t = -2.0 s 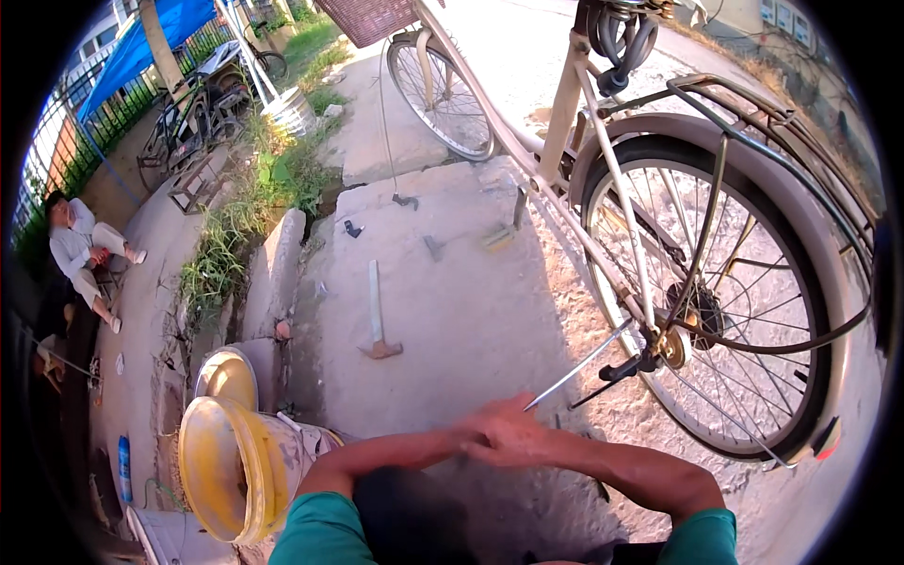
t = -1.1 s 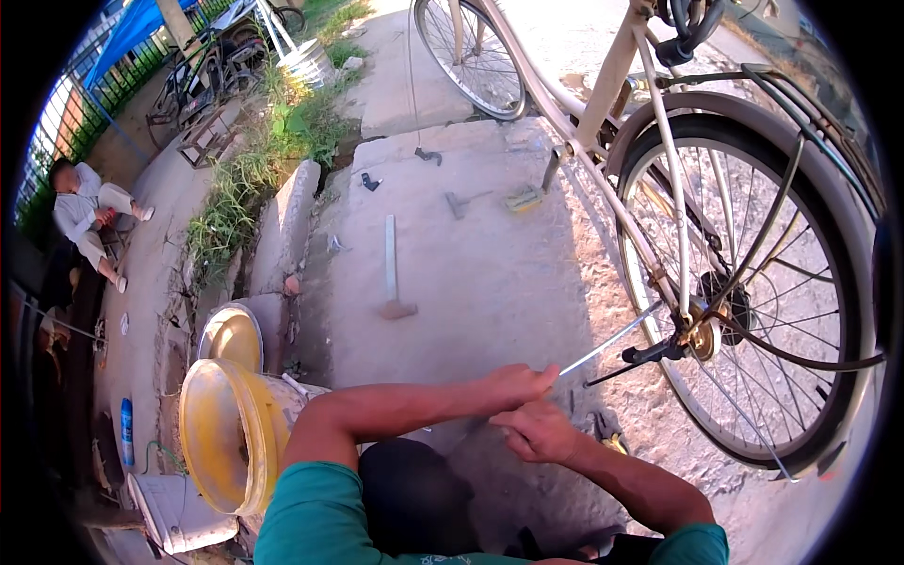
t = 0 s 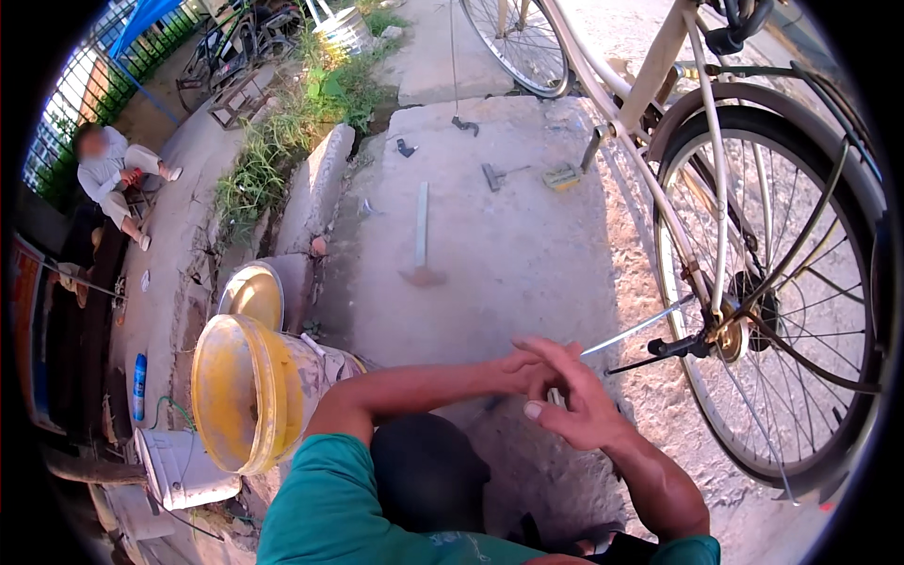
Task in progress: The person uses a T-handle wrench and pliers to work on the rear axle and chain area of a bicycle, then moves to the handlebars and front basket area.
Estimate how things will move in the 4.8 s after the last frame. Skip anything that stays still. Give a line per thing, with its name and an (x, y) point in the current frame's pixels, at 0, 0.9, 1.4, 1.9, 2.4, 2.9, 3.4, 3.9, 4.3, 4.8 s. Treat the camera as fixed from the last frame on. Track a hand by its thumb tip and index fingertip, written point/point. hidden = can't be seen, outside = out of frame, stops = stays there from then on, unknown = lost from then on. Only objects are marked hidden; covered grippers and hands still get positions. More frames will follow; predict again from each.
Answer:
left hand: (564, 381)/(568, 372) (567, 372)/(563, 364) (574, 379)/(571, 367) (573, 382)/(569, 369) (578, 374)/(570, 373) (578, 366)/(571, 365) (579, 361)/(568, 376) (575, 377)/(571, 363) (556, 375)/(561, 359) (560, 376)/(565, 356)
right hand: (527, 415)/(517, 344) (505, 491)/(481, 365) (506, 489)/(488, 351) (507, 487)/(480, 357) (550, 407)/(551, 390) (548, 394)/(561, 399) (538, 388)/(542, 397) (546, 401)/(550, 395) (539, 404)/(544, 401) (543, 400)/(545, 390)

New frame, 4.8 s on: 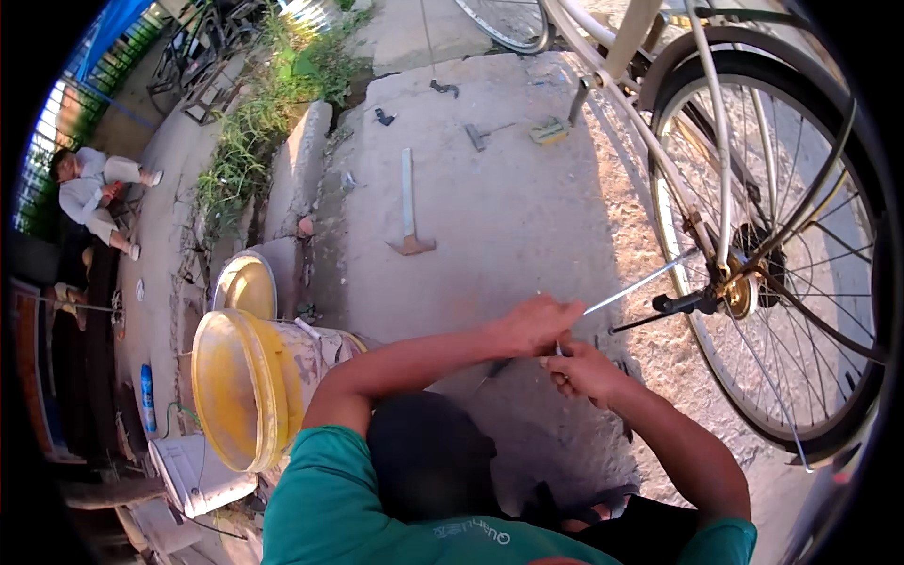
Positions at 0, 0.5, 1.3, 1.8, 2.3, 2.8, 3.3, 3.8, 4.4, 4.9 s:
silver T-handle wrench: (624, 291) (617, 293) (606, 298) (610, 299) (619, 302) (613, 298) (604, 294) (608, 287) (547, 282) (524, 281)
left hand: (559, 339)/(562, 318) (565, 339)/(564, 319) (549, 328)/(544, 308) (559, 339)/(562, 325) (550, 346)/(562, 333) (543, 333)/(551, 324) (550, 329)/(557, 310) (555, 342)/(570, 302) (527, 299)/(534, 285) (482, 286)/(483, 287)
right hand: (543, 366)/(544, 355) (546, 363)/(547, 364) (542, 360)/(552, 367) (546, 345)/(552, 347) (545, 356)/(550, 347) (541, 357)/(546, 349) (555, 356)/(561, 356) (655, 313)/(670, 292) (673, 297)/(680, 260) (666, 298)/(677, 264)

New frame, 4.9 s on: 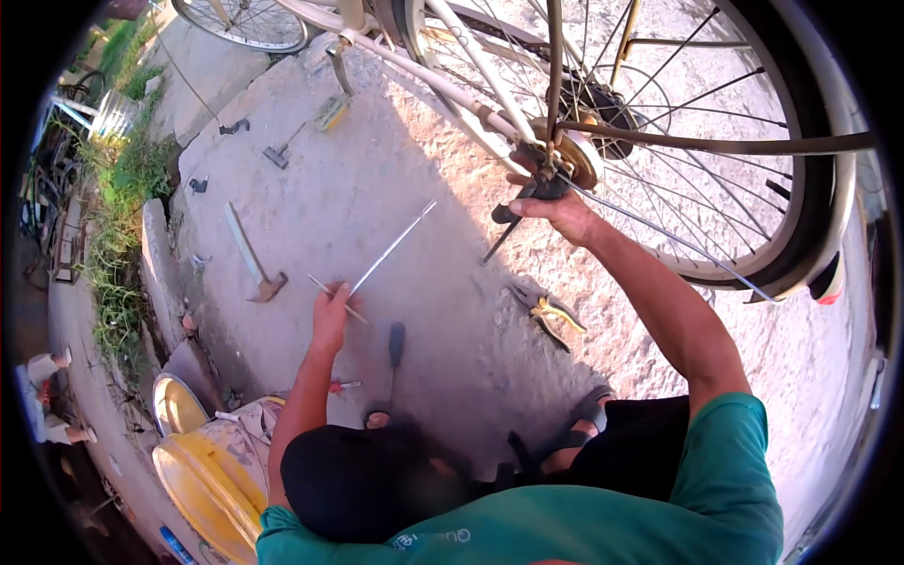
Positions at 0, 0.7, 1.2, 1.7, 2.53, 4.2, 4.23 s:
right hand: (512, 205)/(514, 164) (519, 201)/(519, 155) (525, 201)/(524, 154) (518, 203)/(517, 152) (517, 204)/(519, 153) (669, 267)/(674, 249) (668, 271)/(674, 251)

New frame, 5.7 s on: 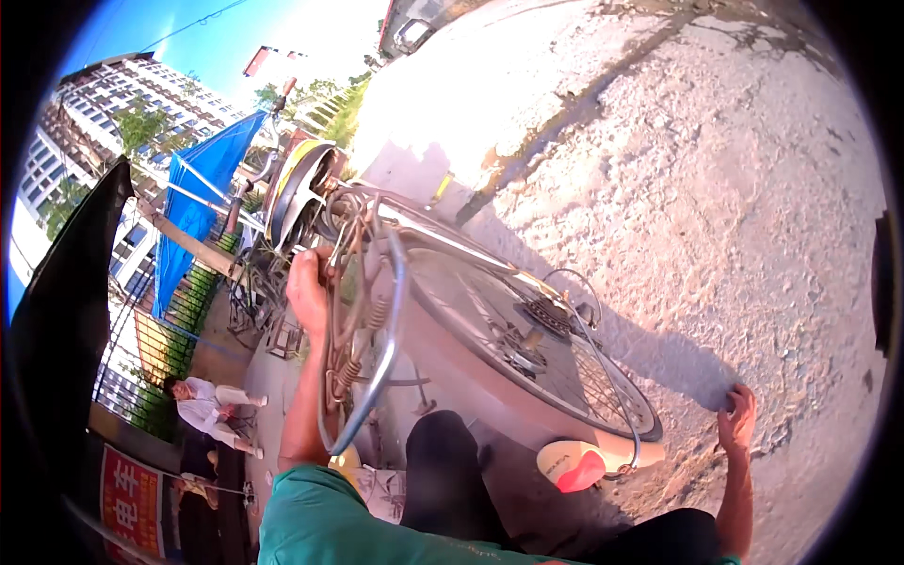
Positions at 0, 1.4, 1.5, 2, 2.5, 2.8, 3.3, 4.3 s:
left hand: (308, 254)/(329, 256) (203, 434)/(216, 434) (212, 441)/(225, 442) (228, 474)/(234, 479) (234, 488)/(241, 495) (220, 502)/(227, 510) (227, 515)/(232, 524) (220, 322)/(222, 316)
right hand: (727, 414)/(733, 394) (369, 283)/(376, 224) (369, 283)/(371, 225) (386, 290)/(385, 226) (384, 292)/(388, 228) (375, 288)/(381, 224) (381, 287)/(379, 226) (373, 291)/(377, 226)

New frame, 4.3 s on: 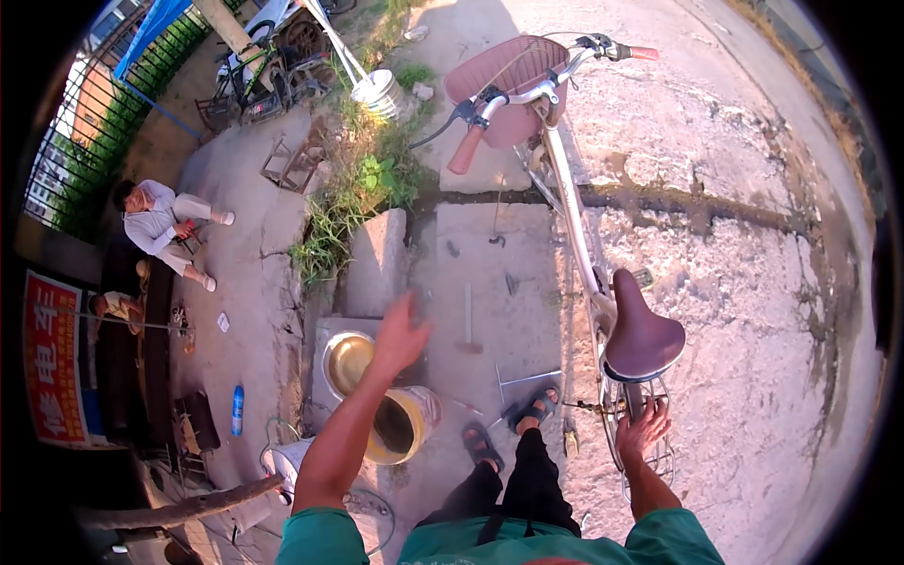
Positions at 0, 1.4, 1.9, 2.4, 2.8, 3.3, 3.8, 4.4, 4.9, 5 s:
pale pink bicycle with front basket: (593, 290) (593, 268) (578, 253) (571, 232) (574, 232) (572, 237) (575, 224) (577, 228) stops
left hand: (429, 323)/(410, 294) (485, 140)/(455, 104) (486, 157)/(471, 138) (477, 146)/(478, 155) (490, 154)/(488, 165) (484, 153)/(479, 164) (494, 153)/(456, 123) (470, 153)/(444, 126) (461, 155)/(438, 126) (460, 156)/(437, 126)
right hand: (629, 419)/(655, 398) (663, 341)/(661, 339) (449, 132)/(465, 131) (459, 141)/(475, 135) (473, 136)/(484, 133) (466, 140)/(475, 137) (467, 69)/(464, 69) (606, 39)/(605, 40) stops

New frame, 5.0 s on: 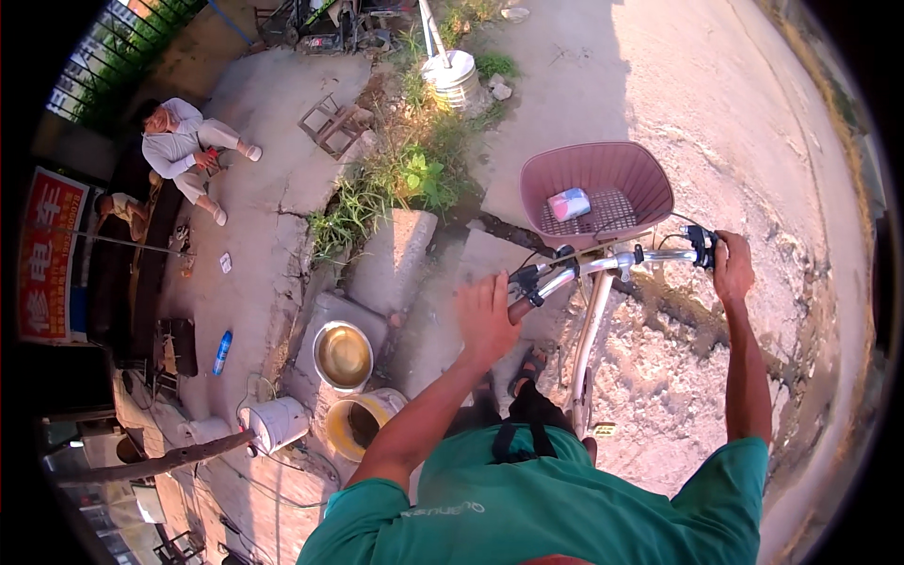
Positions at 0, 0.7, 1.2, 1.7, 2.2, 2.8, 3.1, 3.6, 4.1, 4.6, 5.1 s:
pale pink bicycle with front basket: (583, 353) (570, 361) (568, 359) (567, 360) (565, 361) (563, 356) (566, 354) (574, 359) (601, 360) stops
left hand: (512, 309)/(503, 273) (522, 306)/(507, 272) (523, 311)/(508, 273) (507, 304)/(492, 270) (480, 296)/(461, 256) (471, 287)/(456, 259) (478, 294)/(463, 267) (482, 286)/(469, 255) (486, 289)/(470, 259) (488, 287)/(473, 258) (489, 295)/(473, 258)
right hand: (724, 243)/(722, 234) (728, 245)/(726, 234) (727, 245)/(727, 234) (718, 240)/(717, 231) (704, 238)/(705, 228) (699, 239)/(701, 229) (700, 239)/(702, 228) (705, 245)/(708, 235) (702, 248)/(705, 232) (705, 247)/(708, 232) (709, 247)/(710, 235)

